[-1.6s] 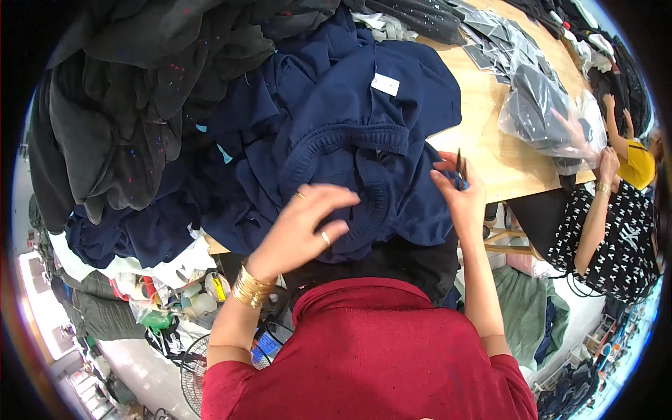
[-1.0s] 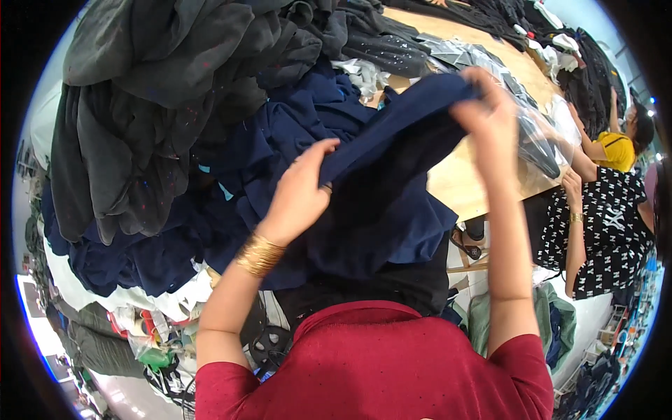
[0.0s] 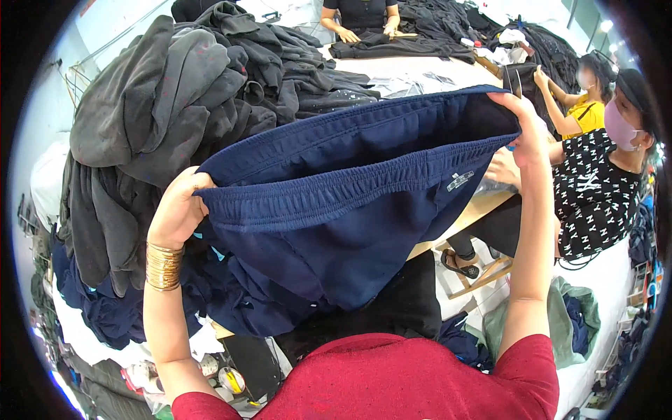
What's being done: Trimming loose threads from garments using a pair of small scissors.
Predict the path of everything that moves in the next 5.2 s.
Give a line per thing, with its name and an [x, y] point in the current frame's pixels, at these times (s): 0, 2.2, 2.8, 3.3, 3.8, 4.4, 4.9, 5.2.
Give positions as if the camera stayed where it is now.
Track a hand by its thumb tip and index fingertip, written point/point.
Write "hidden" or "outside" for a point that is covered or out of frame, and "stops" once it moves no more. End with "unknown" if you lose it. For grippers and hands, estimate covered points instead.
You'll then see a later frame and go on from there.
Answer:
navy pants with light blue trim: [352, 205] [293, 268] [318, 251] [361, 257] [312, 279] [232, 287] [196, 359] [60, 307]
left hand: [206, 177]/[209, 176] [204, 239]/[213, 230] [320, 264]/[329, 235] [442, 316]/[444, 291] [327, 264]/[357, 247] [178, 260]/[193, 244] [96, 394]/[83, 377] unknown
right hand: [500, 95]/[492, 90] [431, 226]/[421, 219] [304, 276]/[287, 255] [395, 285]/[385, 273] [344, 317]/[326, 307] [198, 261]/[182, 238] [488, 175]/[493, 163] [383, 161]/[382, 160]

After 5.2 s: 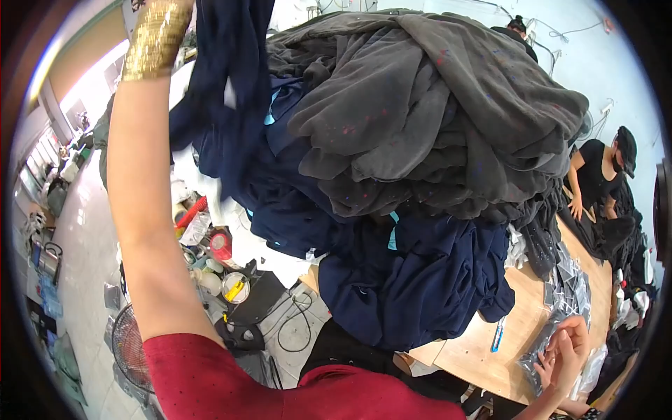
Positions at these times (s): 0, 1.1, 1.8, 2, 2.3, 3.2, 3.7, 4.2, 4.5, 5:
navy pants with light blue trim: [231, 84] [414, 228] [451, 272] [474, 320] [475, 300] [446, 253] [427, 256] [435, 262] [438, 263] [368, 199]
left hand: outside [328, 275]/[330, 242] [376, 268]/[391, 256] [532, 343]/[558, 306] [479, 369]/[477, 355] [398, 149]/[368, 181] [344, 150]/[358, 151] [403, 179]/[404, 202] [419, 186]/[419, 209] [322, 63]/[325, 31]
right hand: [563, 330]/[562, 328] [583, 189]/[591, 186] [605, 244]/[597, 237] [613, 275]/[603, 239] [619, 215]/[612, 215] [619, 243]/[617, 249] [600, 230]/[597, 234] unknown

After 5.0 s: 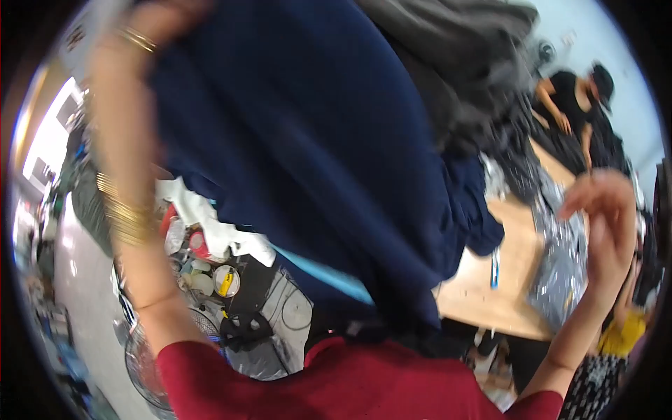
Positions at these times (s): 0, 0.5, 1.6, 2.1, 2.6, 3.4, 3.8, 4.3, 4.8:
navy pants with light blue trim: [304, 157] [327, 186] stops
navy pants with bright blue trim: hidden [460, 200] [460, 200] [440, 191] [442, 254] [427, 257] stops
navy pants with elastic waistband: hidden hidden hidden hidden [471, 177] [446, 167] [443, 168] [470, 167] [492, 186]
left hand: [194, 36]/[195, 6] [234, 32]/[232, 26] [385, 86]/[401, 67] [391, 88]/[404, 68] [387, 92]/[398, 69] [381, 90]/[389, 66] [389, 89]/[401, 67] [386, 94]/[395, 68] [385, 96]/[392, 66]
right hand: [594, 214]/[587, 165] [450, 208]/[483, 173] [435, 245]/[439, 236] [435, 169]/[444, 154] [437, 292]/[447, 260] [435, 164]/[449, 154] [436, 167]/[444, 154] [491, 143]/[488, 137] [522, 175]/[518, 161]

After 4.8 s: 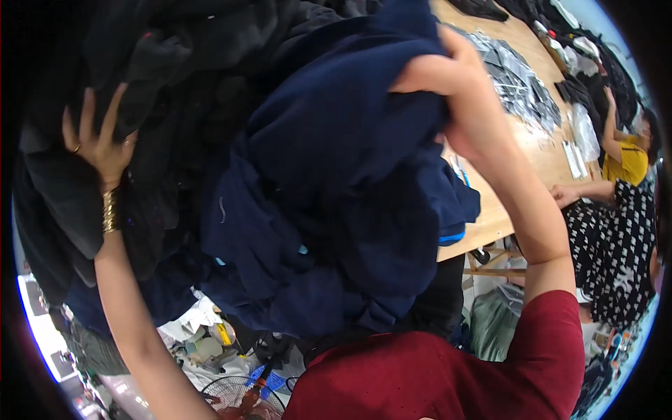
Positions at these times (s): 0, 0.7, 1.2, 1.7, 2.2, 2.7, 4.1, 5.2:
navy pants with elastic waistband: [352, 121] [338, 219] [380, 258] stops
navy pants with white stripes: hidden hidden hidden [295, 77] [423, 95] [375, 134] [375, 134] hidden
left hand: [136, 124]/[121, 82] [139, 124]/[125, 86] [136, 143]/[118, 103] [138, 131]/[124, 94] [139, 131]/[125, 95] [137, 138]/[121, 101] [124, 137]/[99, 122] [125, 127]/[100, 115]
right hand: [396, 73]/[380, 47] [412, 330]/[392, 302] [244, 87]/[249, 73] [296, 80]/[297, 66] [502, 148]/[523, 129] [324, 101]/[337, 84] [260, 95]/[262, 85] [455, 148]/[452, 112]

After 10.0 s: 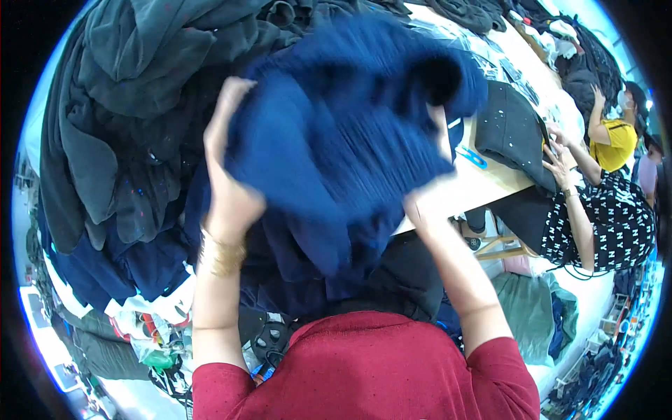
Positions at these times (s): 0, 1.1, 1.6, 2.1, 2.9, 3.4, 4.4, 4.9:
small blue thread scissors: [471, 156] [465, 148] [479, 174] [531, 45] hidden hidden [424, 104] [423, 117]
navy pants with elastic waistband: [346, 126] [323, 121] stops
navy pants with white stripes: [436, 110] [436, 110] [436, 110] [476, 60] hidden [139, 136] [331, 216] [323, 226]
left hand: [294, 141]/[276, 101] [350, 168]/[361, 139] [331, 138]/[341, 108] [339, 136]/[344, 107] [349, 121]/[349, 99] [439, 242]/[398, 101] [310, 234]/[317, 235] [298, 263]/[327, 210]
right hand: [385, 152]/[407, 115] [466, 156]/[467, 142] [486, 167]/[482, 167] [512, 34]/[512, 45] unknown

